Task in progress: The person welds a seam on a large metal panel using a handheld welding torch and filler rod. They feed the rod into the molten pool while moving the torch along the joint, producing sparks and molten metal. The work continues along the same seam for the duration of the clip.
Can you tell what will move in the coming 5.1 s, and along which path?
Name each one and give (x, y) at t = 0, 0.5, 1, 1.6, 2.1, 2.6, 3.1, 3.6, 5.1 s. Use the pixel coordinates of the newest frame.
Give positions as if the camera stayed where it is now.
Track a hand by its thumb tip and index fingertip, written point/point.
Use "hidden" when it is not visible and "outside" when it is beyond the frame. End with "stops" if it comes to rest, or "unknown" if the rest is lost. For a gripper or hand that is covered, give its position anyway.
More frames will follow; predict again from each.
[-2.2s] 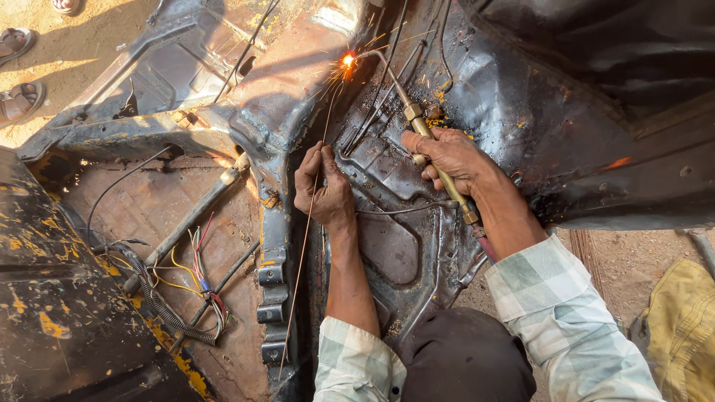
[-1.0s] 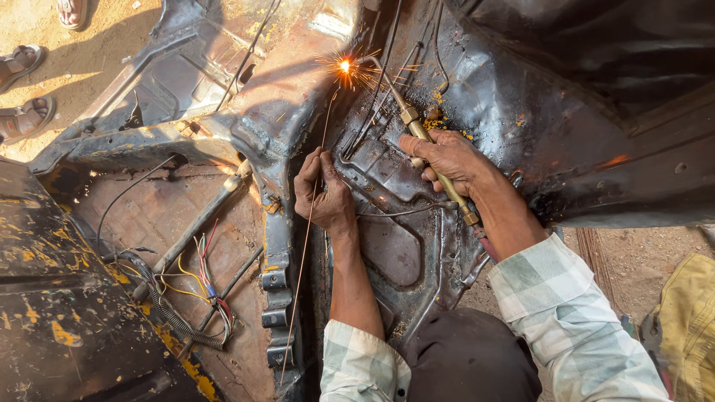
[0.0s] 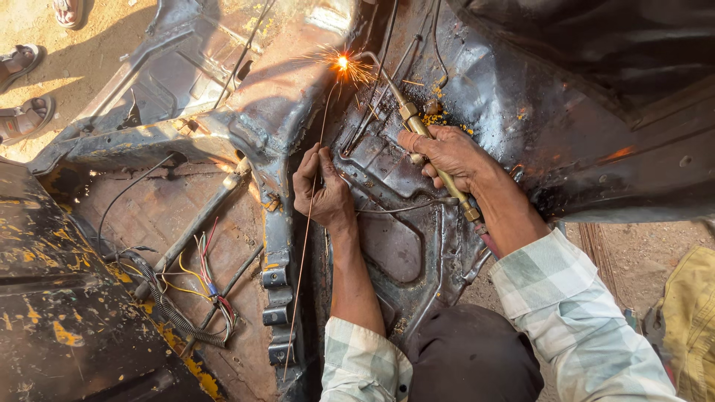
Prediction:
long thin copper filler rod: (306, 231) (308, 228) (309, 227) (286, 236) (282, 229) (282, 227) (285, 231) stops
left hand: (325, 152)/(320, 155) (325, 150)/(319, 153) (326, 150)/(319, 150) (316, 160)/(298, 171) (311, 162)/(304, 166) (311, 160)/(304, 163) (309, 165)/(303, 169) (311, 163)/(303, 166) (313, 160)/(305, 164)
right hand: (400, 136)/(410, 147) (399, 133)/(408, 142) (401, 135)/(410, 146) (401, 137)/(409, 147) (401, 140)/(413, 154) (397, 152)/(415, 158) (396, 151)/(417, 160) (397, 143)/(412, 154) (397, 145)/(409, 154)

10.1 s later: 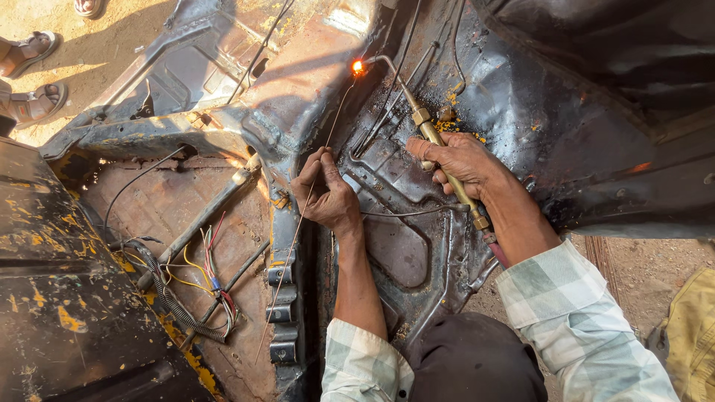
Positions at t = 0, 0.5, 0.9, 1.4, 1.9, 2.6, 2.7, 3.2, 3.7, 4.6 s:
long thin copper filler rod: (301, 222) (300, 221) (300, 220) (299, 220) (302, 220) (304, 216) (305, 217) (312, 219) stops

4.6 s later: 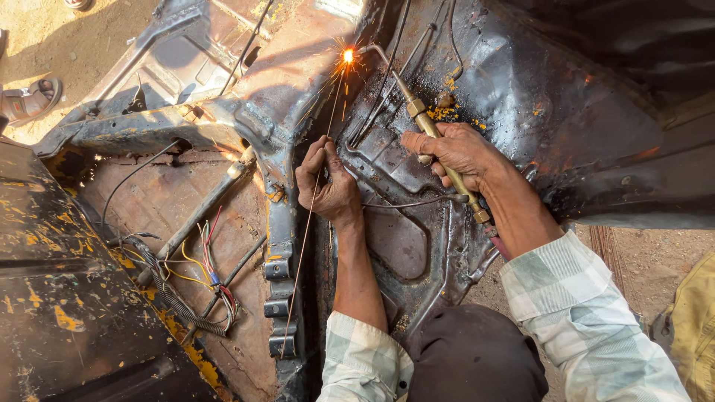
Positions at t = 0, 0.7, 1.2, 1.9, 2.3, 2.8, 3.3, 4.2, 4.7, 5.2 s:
left hand: (330, 146)/(324, 153) (331, 144)/(325, 151) (332, 144)/(326, 151) (332, 143)/(326, 147) (333, 143)/(328, 147) (331, 144)/(326, 149) (333, 143)/(329, 149) (337, 143)/(332, 146) (334, 144)/(329, 146) (338, 144)/(334, 143)

